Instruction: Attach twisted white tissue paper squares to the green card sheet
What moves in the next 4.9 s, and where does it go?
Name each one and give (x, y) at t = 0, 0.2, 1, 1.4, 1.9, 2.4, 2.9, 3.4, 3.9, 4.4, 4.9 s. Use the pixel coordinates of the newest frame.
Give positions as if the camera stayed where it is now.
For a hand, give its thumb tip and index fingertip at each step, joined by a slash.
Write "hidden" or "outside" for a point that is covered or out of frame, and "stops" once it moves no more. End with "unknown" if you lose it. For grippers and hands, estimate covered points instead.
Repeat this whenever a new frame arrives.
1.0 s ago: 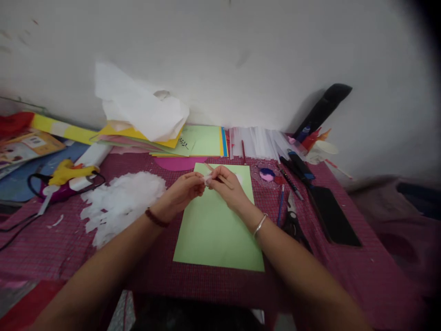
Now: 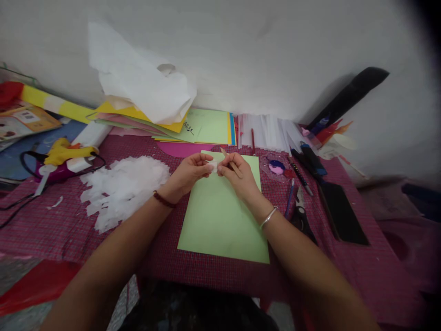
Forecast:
thin wooden stick: (231, 163) (232, 161) (237, 161) (237, 162) (237, 161) (234, 162) (230, 164) (226, 166) (240, 159) (240, 158) (231, 165)
white tissue paper square: (214, 165) (210, 167) (210, 155) (214, 162) stops
left hand: (216, 167)/(213, 162) (211, 164)/(207, 165) (211, 155)/(206, 154) (212, 161)/(211, 163) (214, 161)/(216, 162) (215, 161)/(215, 162) (214, 153)/(212, 158) (213, 154)/(210, 158) (211, 151)/(209, 154) (171, 162)/(170, 165) (153, 190)/(157, 187)
right hand: (218, 168)/(224, 166) (224, 161)/(227, 162) (231, 157)/(232, 164) (232, 157)/(233, 162) (234, 154)/(232, 163) (229, 156)/(229, 165) (224, 160)/(224, 166) (220, 164)/(222, 169) (245, 148)/(239, 159) (240, 149)/(231, 156) (228, 155)/(223, 166)

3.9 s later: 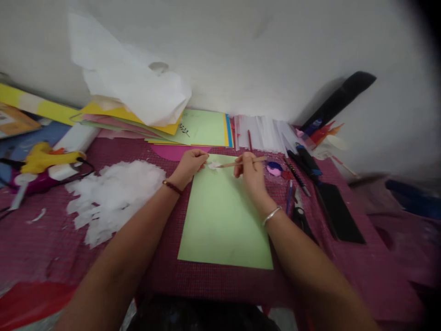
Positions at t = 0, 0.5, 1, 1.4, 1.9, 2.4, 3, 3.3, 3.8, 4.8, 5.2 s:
thin wooden stick: (241, 163) (241, 162) (232, 170) (233, 169) (236, 166) (223, 174) (225, 171) (232, 166) (232, 167) (235, 163) (237, 166)
white tissue paper square: hidden hidden hidden hidden (155, 182) (194, 178) (211, 177) (212, 163) (201, 157) (214, 166) (216, 166)
left hand: (211, 155)/(208, 158) (170, 168)/(168, 171) (150, 198)/(154, 194) (150, 196)/(159, 186) (155, 184)/(154, 184) (188, 180)/(188, 185) (187, 179)/(187, 167) (210, 163)/(204, 168) (202, 158)/(198, 161) (211, 168)/(211, 169) (212, 165)/(212, 167)
right hand: (246, 152)/(239, 163) (241, 153)/(231, 160) (229, 159)/(224, 170) (229, 159)/(225, 170) (235, 156)/(228, 166) (210, 183)/(214, 179) (215, 178)/(222, 178) (224, 169)/(226, 166) (228, 162)/(225, 166) (234, 159)/(229, 161) (234, 161)/(229, 165)

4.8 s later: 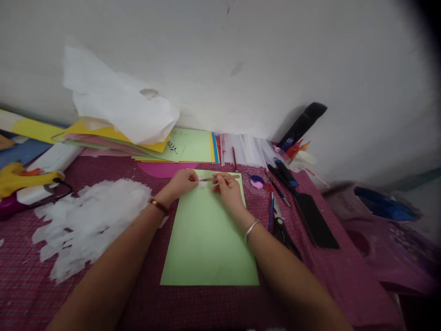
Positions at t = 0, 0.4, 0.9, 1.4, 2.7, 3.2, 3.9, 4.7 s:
white tissue paper square: (164, 222) (164, 222) (164, 222) (164, 222) (198, 169) (191, 170) (201, 180) (199, 180)
left hand: (197, 184)/(196, 184) (197, 181)/(197, 183) (195, 176)/(195, 179) (193, 176)/(194, 179) (197, 169)/(191, 171) (191, 170)/(186, 173) (197, 181)/(197, 183) (194, 176)/(194, 177)
right hand: (217, 174)/(214, 176) (218, 176)/(213, 180) (210, 183)/(203, 183) (215, 180)/(209, 182) (221, 173)/(218, 178) (216, 176)/(212, 179) (221, 174)/(217, 176) (210, 183)/(203, 184)

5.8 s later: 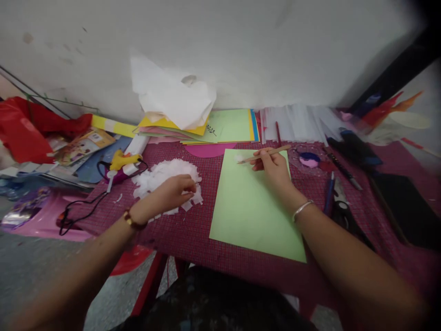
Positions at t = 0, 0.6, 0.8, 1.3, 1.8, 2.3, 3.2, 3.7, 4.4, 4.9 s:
thin wooden stick: (265, 154) (267, 152) (267, 153) (261, 155) (260, 154) (260, 153) (251, 160) (268, 151) (264, 154) (265, 154)
white tissue paper square: hidden (199, 190) (215, 154) (229, 146) (228, 148) (238, 158) (238, 159) (240, 158) (240, 158) hidden
left hand: (191, 193)/(194, 195) (200, 188)/(201, 190) (215, 154)/(215, 156) (230, 147)/(227, 149) (228, 149)/(226, 151) (237, 159)/(235, 160) (235, 148)/(231, 153) (234, 150)/(231, 154) (197, 184)/(201, 187) (195, 184)/(199, 187)
right hand: (260, 147)/(255, 155) (265, 146)/(259, 153) (264, 147)/(259, 153) (259, 151)/(253, 156) (258, 150)/(253, 154) (258, 149)/(253, 153) (250, 157)/(244, 159) (266, 147)/(258, 152) (259, 147)/(255, 155) (261, 147)/(255, 154)

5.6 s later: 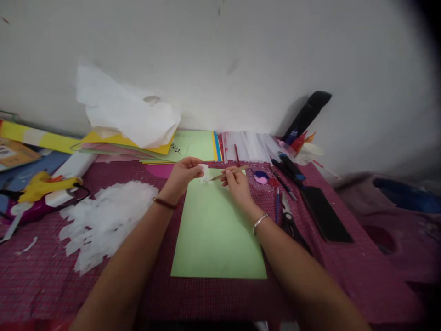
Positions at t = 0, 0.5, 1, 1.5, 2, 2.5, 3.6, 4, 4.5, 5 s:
thin wooden stick: (229, 173) (224, 175) (221, 174) (223, 175) (217, 179) (230, 172) (223, 178) stops
white tissue paper square: (204, 172) (199, 175) (203, 179) (206, 181) (204, 179) (205, 179) (205, 179) hidden hidden hidden
white tissue paper square: hidden hidden hidden hidden hidden hidden (151, 222) (191, 182) (186, 174) (195, 176)
left hand: (204, 168)/(200, 164) (196, 175)/(194, 176) (202, 178)/(200, 180) (206, 177)/(204, 179) (200, 168)/(196, 173) (200, 167)/(196, 173) (152, 219)/(151, 224) (190, 182)/(182, 183) (185, 175)/(179, 174) (194, 176)/(191, 179)
right hand: (226, 169)/(223, 174) (220, 173)/(216, 176) (218, 172)/(214, 175) (222, 172)/(218, 175) (213, 178)/(209, 179) (228, 168)/(223, 172) (221, 172)/(218, 178) (228, 167)/(224, 172) (218, 173)/(217, 176) (219, 172)/(218, 174)

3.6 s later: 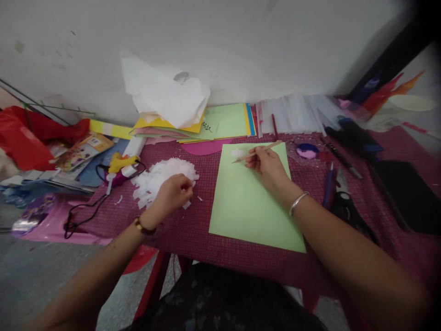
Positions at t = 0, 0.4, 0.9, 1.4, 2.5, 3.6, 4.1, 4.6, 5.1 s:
thin wooden stick: (257, 152) (259, 148) (255, 150) (256, 149) (258, 150) (260, 151) (263, 151) (269, 145) (266, 150)
white tissue paper square: (191, 190) (223, 155) (218, 149) (227, 150) (237, 153) (237, 154) (237, 154) hidden hidden
white tissue paper square: hidden hidden hidden hidden hidden hidden (194, 199) (189, 169) (232, 146)
left hand: (191, 188)/(191, 192) (222, 155)/(215, 156) (217, 150)/(212, 150) (226, 151)/(223, 154) (233, 150)/(232, 153) (194, 170)/(191, 173) (194, 200)/(198, 197) (192, 175)/(186, 176) (232, 145)/(228, 146)
right hand: (255, 145)/(252, 151) (264, 138)/(259, 145) (252, 147)/(250, 151) (253, 145)/(252, 148) (256, 146)/(253, 150) (258, 143)/(255, 150) (260, 146)/(255, 150) (265, 141)/(263, 145) (264, 146)/(262, 150)

